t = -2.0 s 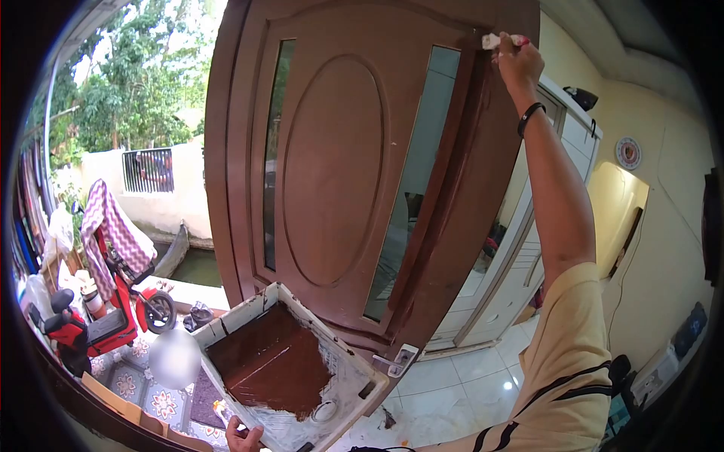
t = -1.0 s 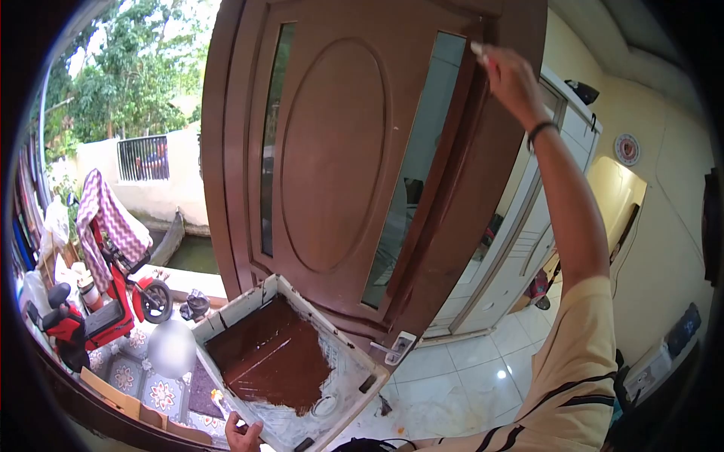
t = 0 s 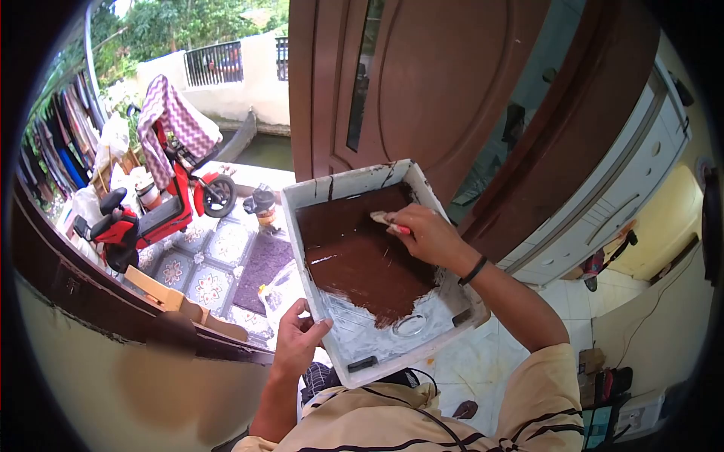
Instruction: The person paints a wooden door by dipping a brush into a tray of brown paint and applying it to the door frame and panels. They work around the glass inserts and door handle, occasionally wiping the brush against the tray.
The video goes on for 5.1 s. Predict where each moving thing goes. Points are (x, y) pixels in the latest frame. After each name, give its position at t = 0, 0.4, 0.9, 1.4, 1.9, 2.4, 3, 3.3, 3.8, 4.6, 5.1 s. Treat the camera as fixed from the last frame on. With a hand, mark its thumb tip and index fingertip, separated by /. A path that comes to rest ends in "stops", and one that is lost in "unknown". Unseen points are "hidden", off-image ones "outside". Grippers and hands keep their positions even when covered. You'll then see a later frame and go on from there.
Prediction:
white plastic paint tray: (379, 269) (380, 266) (378, 274) (377, 270) (370, 274) (365, 273) (366, 274) (368, 273) stops
small paintbrush with red-tipped handle: (387, 221) (442, 224) (418, 279) (430, 275) (451, 211) (470, 221) (480, 234) (499, 216) (500, 216) (527, 181) (551, 151)
right hand: (393, 231)/(391, 220) (463, 219)/(457, 214) (418, 301)/(422, 286) (437, 299)/(431, 281) (452, 219)/(453, 211) (472, 226)/(476, 221) (483, 237)/(486, 233) (500, 224)/(503, 220) (504, 220)/(507, 217) (529, 183)/(532, 177) (553, 153)/(553, 149)

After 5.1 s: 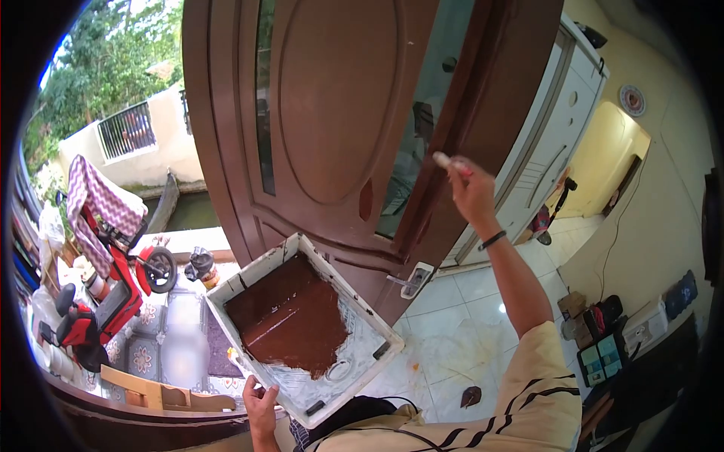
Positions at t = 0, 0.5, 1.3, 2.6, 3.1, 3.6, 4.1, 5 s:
small paintbrush with red-tipped handle: (449, 164) (445, 166) (523, 20) outside outside outside (602, 10) (599, 67)
left hand: (276, 386)/(267, 376) (276, 387)/(258, 372) (273, 385)/(257, 371) (275, 385)/(259, 370) (278, 385)/(259, 371) (287, 383)/(272, 369) (293, 381)/(268, 368) (288, 388)/(275, 375)
right hand: (451, 166)/(451, 160) (450, 175)/(450, 166) (525, 13)/(525, 21) outside outside outside outside/(600, 8) (614, 67)/(604, 63)

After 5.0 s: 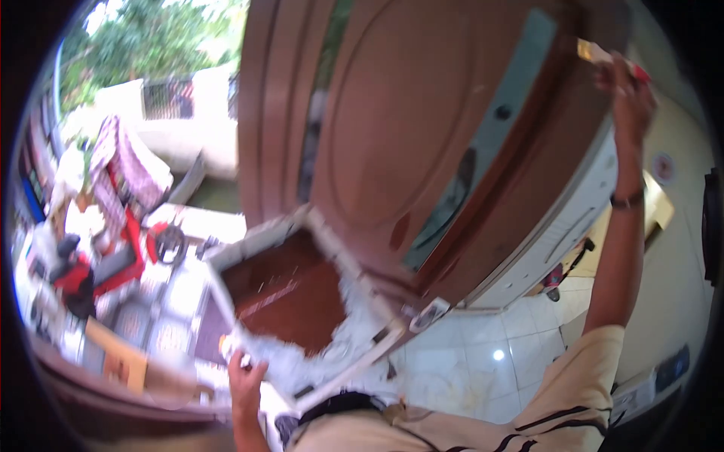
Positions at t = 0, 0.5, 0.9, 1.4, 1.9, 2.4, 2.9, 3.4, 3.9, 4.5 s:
white plastic paint tray: (301, 303) (295, 310) (296, 308) (296, 314) (297, 319) (295, 324) (291, 333) stops
small paintbrush with red-tipped handle: (603, 58) (305, 262) (303, 276) (326, 302) (328, 327) (343, 318) (349, 271) (330, 223) (338, 237) (335, 228)
left hand: (265, 364)/(255, 348) (262, 362)/(256, 353) (263, 359)/(257, 351) (266, 361)/(260, 356) (271, 365)/(266, 357) (273, 371)/(268, 366) (274, 376)/(268, 370) (274, 376)/(267, 367) stops
right hand: (614, 53)/(608, 55) (314, 269)/(309, 259) (313, 283)/(307, 273) (337, 304)/(332, 299) (336, 343)/(334, 330) (351, 329)/(342, 321) (355, 279)/(350, 269) (330, 228)/(333, 222) (339, 243)/(341, 235) (340, 230)/(342, 230)

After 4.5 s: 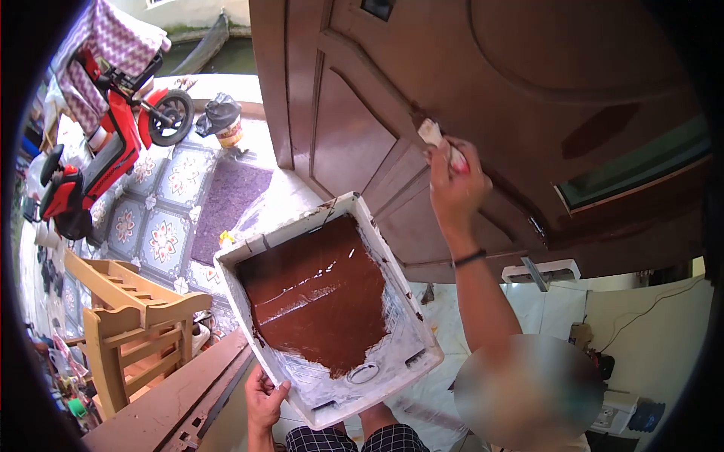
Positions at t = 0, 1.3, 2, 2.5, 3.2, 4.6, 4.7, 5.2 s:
small paintbrush with red-tipped handle: (438, 141) (550, 262) (545, 257) (549, 265) (551, 245) (471, 173) (434, 151) (498, 236)
left hand: (289, 384)/(279, 364) (283, 381)/(269, 353) (280, 377)/(268, 348) (280, 374)/(269, 346) (279, 375)/(270, 349) stops
right hand: (449, 150)/(452, 149) (550, 266)/(554, 266) (550, 273)/(551, 264) (552, 277)/(554, 271) (553, 253)/(555, 251) (479, 187)/(480, 175) (439, 165)/(441, 149) (488, 244)/(500, 231)

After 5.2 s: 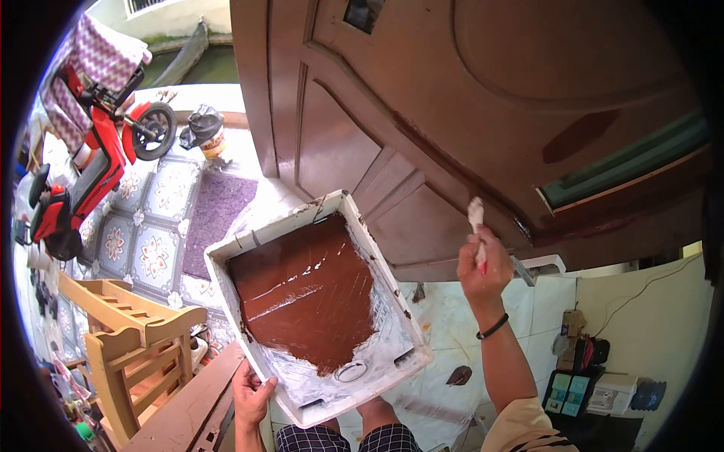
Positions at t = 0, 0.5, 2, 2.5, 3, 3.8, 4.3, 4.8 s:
small paintbrush with red-tipped handle: (477, 228) (466, 200) (482, 221) (435, 211) (475, 210) (538, 252) (557, 270) (570, 265)
left hand: (275, 380)/(265, 358) (273, 378)/(262, 357) (275, 379)/(266, 359) (274, 379)/(263, 356) (269, 379)/(255, 353) (265, 370)/(251, 344) stops
right hand: (468, 236)/(479, 223) (459, 215)/(468, 202) (479, 237)/(483, 227) (433, 228)/(440, 216) (470, 226)/(478, 218) (536, 270)/(541, 263) (554, 282)/(558, 278) (558, 278)/(573, 271)

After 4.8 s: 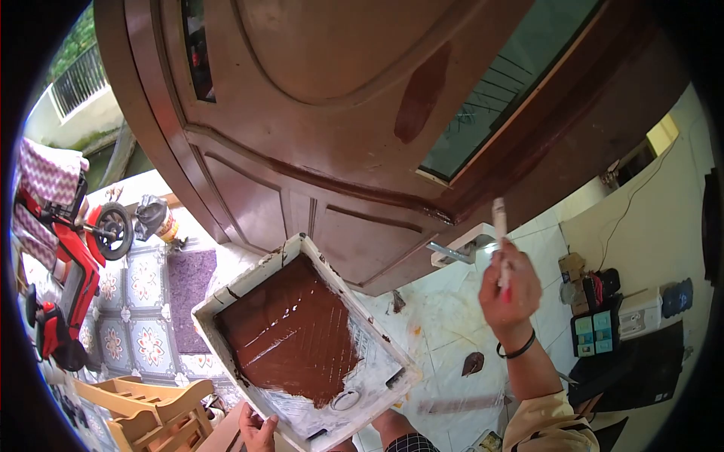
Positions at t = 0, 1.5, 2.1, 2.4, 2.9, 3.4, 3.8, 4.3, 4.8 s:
small paintbrush with red-tipped handle: (501, 237) (462, 230) (449, 246) (470, 232) (485, 229) (484, 228) (470, 232) (423, 216) (447, 182)
right hand: (494, 254)/(505, 242) (462, 244)/(467, 238) (452, 256)/(457, 249) (472, 245)/(476, 237) (485, 242)/(488, 235) (485, 237)/(487, 228) (472, 235)/(472, 226) (430, 221)/(434, 216) (456, 192)/(461, 192)

